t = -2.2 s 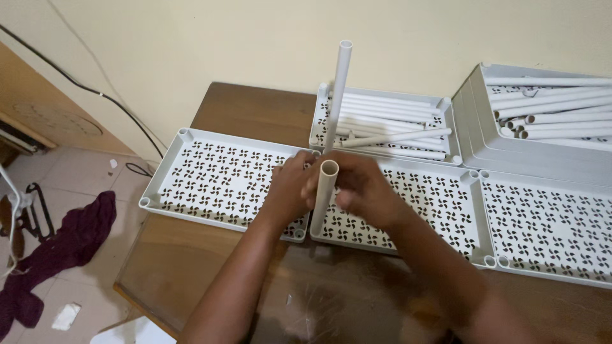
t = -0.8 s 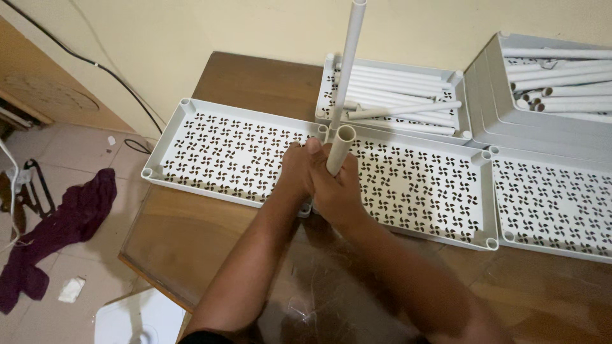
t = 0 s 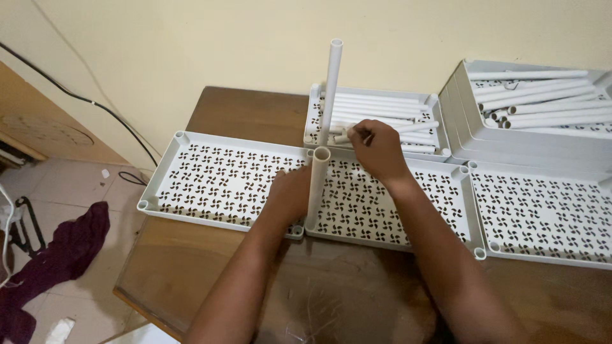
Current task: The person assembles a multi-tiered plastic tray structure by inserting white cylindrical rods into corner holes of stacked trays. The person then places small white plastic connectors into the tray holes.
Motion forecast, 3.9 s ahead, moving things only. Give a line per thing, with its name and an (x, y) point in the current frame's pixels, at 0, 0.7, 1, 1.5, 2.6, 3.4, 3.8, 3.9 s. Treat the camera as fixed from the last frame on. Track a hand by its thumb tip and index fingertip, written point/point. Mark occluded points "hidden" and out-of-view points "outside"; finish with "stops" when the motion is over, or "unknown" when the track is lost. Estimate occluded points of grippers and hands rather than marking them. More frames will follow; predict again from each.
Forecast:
white perforated plastic tray: (392, 203) (392, 203) (392, 203) (392, 203) (384, 209) (387, 244) stops
white plastic rod: (316, 189) (316, 189) (316, 189) (316, 189) (316, 189) (277, 246) (270, 235) (267, 236)
white plastic rod: (397, 130) (395, 127) (387, 125) (450, 178) (505, 204) (570, 195) (584, 198) (580, 198)
left hand: (321, 183)/(318, 175) (319, 173)/(312, 153) (307, 152)/(307, 139) (368, 233)/(364, 238) (397, 260)/(412, 251) (398, 305)/(418, 294) (435, 259)/(428, 215) (427, 248)/(417, 201)
right hand: (350, 131)/(352, 135) (345, 136)/(344, 133) (343, 130)/(337, 122) (414, 150)/(412, 135) (473, 182)/(454, 197) (543, 176)/(519, 184) (558, 177)/(527, 180) (554, 178)/(525, 180)

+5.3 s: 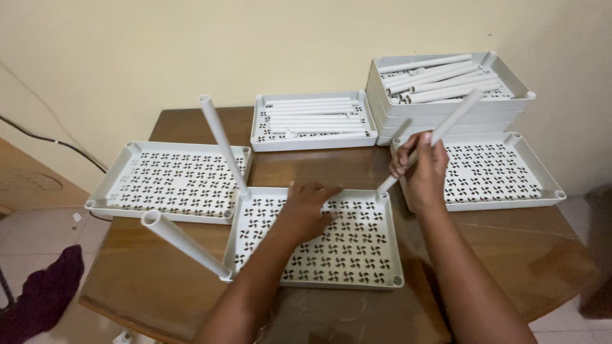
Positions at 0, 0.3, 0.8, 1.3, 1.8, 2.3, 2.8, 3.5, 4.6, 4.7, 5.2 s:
white perforated plastic tray: (314, 237) (305, 234) stops
white plastic rod: (188, 247) (177, 253) (169, 258) stops
white plastic rod: (430, 141) (426, 143) (415, 138) (393, 139) (395, 138) stops
left hand: (336, 217)/(340, 188) (330, 213)/(330, 183) (382, 210)/(367, 177) (370, 219)/(366, 181) (367, 220)/(366, 181) stops
right hand: (428, 133)/(412, 147) (424, 135)/(408, 148) (406, 136)/(394, 151) (374, 137)/(377, 162) (377, 139)/(379, 159) (376, 140)/(377, 158) (377, 140)/(379, 158) (376, 142)/(377, 158) (377, 140)/(379, 169) (377, 140)/(380, 166) (376, 143)/(390, 166)

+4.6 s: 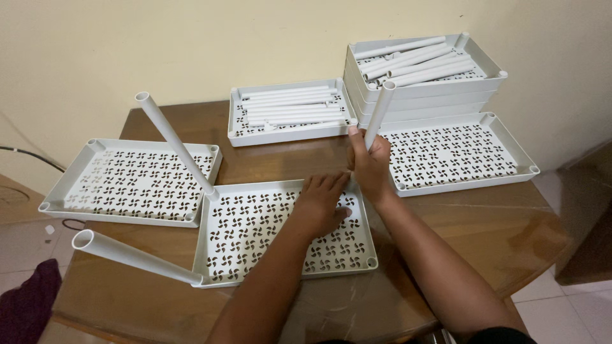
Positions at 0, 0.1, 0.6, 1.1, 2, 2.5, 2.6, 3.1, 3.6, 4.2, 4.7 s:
right hand: (353, 129)/(357, 158) (353, 129)/(358, 155) (353, 133)/(367, 155) (360, 135)/(356, 151) (354, 138)/(357, 158) (352, 130)/(357, 159) (352, 131)/(364, 160) (353, 143)/(353, 148) (352, 126)/(367, 155) (358, 137)/(357, 151) (358, 131)/(363, 159)

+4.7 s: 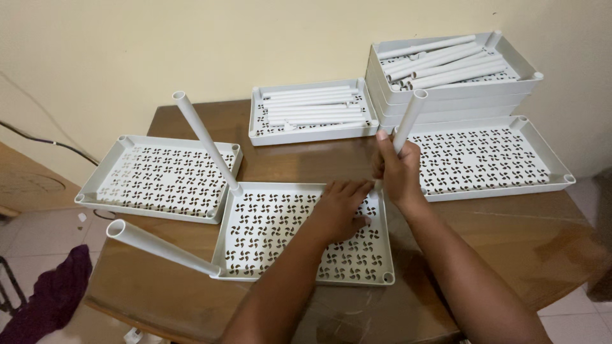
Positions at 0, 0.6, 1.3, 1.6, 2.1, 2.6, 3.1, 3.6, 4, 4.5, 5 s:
right hand: (382, 134)/(386, 163) (382, 143)/(382, 155) (380, 138)/(381, 168) (377, 142)/(392, 163) (380, 147)/(380, 156) (377, 142)/(383, 167) (377, 148)/(387, 164) (389, 126)/(376, 139) (357, 132)/(358, 124) stops

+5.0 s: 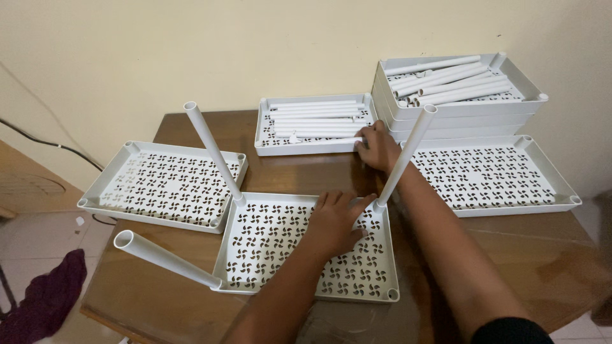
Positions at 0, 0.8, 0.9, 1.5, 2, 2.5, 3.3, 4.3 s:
white perforated plastic tray: (307, 245) (306, 245) (305, 246) (305, 244) (308, 222) (308, 192) stops
white plastic rod: (169, 262) (169, 262) (169, 262) (169, 262) (191, 248) (202, 184) stops
white plastic rod: (405, 157) (405, 157) (405, 157) (405, 157) (381, 114) (385, 101) (380, 101) (380, 101)
white plastic rod: (330, 141) (371, 104) (375, 100) (414, 93) (455, 101) (451, 136) (415, 159) (422, 177)
left hand: (365, 235)/(373, 196) (366, 233)/(372, 193) (367, 233)/(372, 198) (373, 320)/(381, 247) (366, 257)/(391, 232) (360, 226)/(378, 212) (358, 226)/(372, 212) (361, 231)/(372, 212)
right hand: (357, 143)/(360, 135) (400, 165)/(392, 155) (401, 163)/(392, 157) (413, 157)/(410, 153) (433, 156)/(429, 155) (401, 176)/(409, 155) (397, 171)/(395, 171) (398, 167)/(410, 193)

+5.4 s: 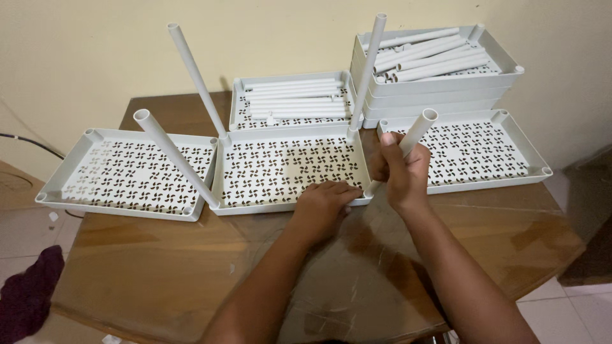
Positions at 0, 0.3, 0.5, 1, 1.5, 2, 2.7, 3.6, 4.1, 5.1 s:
white plastic rod: (402, 151) (396, 147) (399, 144) (396, 145) (397, 148) stops
right hand: (387, 137)/(389, 161) (377, 139)/(391, 161) (383, 139)/(400, 160) (385, 138)/(380, 151) (376, 139)/(382, 171) (373, 145)/(390, 166) (370, 147)/(373, 179) (371, 152)/(375, 173) (366, 152)/(369, 180) (368, 156)/(369, 184)

